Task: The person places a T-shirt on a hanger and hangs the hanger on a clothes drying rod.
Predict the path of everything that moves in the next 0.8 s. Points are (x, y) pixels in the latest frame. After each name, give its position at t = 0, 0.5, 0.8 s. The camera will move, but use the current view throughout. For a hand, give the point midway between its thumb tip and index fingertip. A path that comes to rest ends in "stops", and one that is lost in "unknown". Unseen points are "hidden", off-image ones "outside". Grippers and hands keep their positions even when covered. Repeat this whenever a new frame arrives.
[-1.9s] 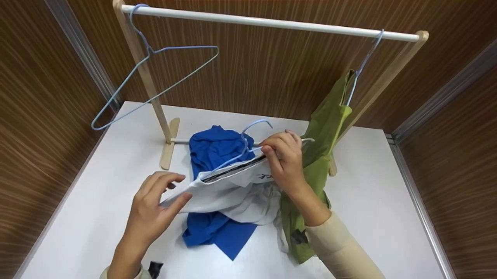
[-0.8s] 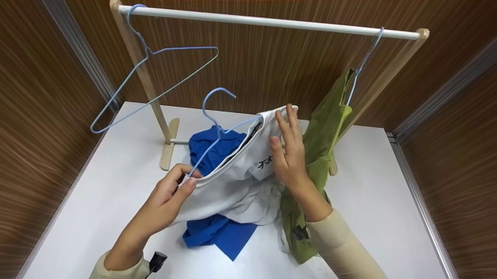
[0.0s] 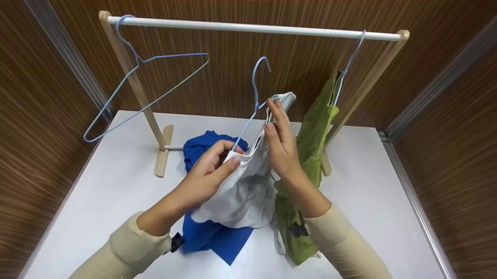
white printed T-shirt: (248, 177) (259, 171) hidden
light blue wire hanger: (256, 113) (279, 89) hidden
left hand: (245, 154) (275, 132) unknown
right hand: (273, 112) (292, 88) unknown

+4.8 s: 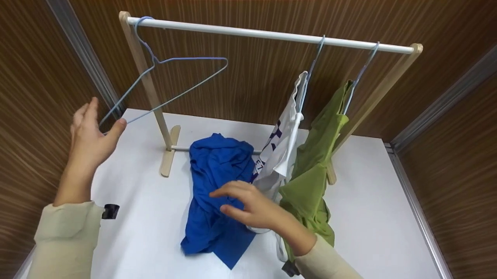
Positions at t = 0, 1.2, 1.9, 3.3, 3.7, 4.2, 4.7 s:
light blue wire hanger: (157, 74) (159, 73) (153, 107) (160, 169) (151, 177) (161, 190) hidden
left hand: (115, 108) (155, 111) (144, 163) (151, 211) (144, 220) (144, 236) unknown
right hand: (221, 200) (223, 207) (228, 204) (197, 224) (199, 185) (213, 174) unknown

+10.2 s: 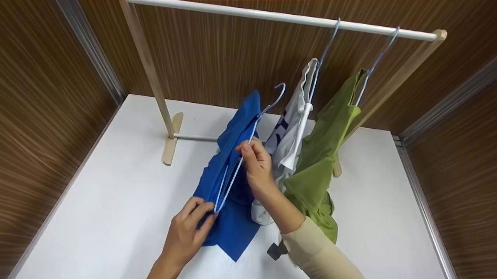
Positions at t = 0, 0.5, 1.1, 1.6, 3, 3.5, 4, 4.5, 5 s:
light blue wire hanger: (252, 135) (252, 133) (241, 143) (230, 147) (217, 153) (213, 155) (221, 158) (230, 147) (228, 151)
blue T-shirt: (229, 177) (230, 177) (230, 183) (227, 187) (226, 188) (223, 188) (225, 192) stops
left hand: (219, 208) (222, 214) (221, 191) (216, 180) (205, 180) (199, 182) (207, 185) (202, 191) (201, 193)
right hand: (246, 146) (245, 145) (230, 162) (218, 174) (242, 136) (249, 128) (225, 149) (235, 136) (233, 139)

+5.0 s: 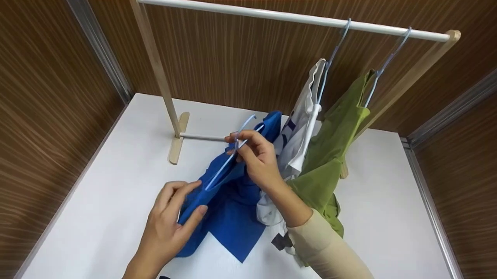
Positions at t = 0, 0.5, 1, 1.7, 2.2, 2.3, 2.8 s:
light blue wire hanger: (235, 151) (230, 161) (216, 160) (221, 163) (223, 166) (224, 167) (228, 157)
left hand: (209, 193) (216, 194) (202, 197) (203, 204) stops
right hand: (241, 139) (235, 147) (255, 130) (256, 125) (243, 141) (244, 140) (248, 132)

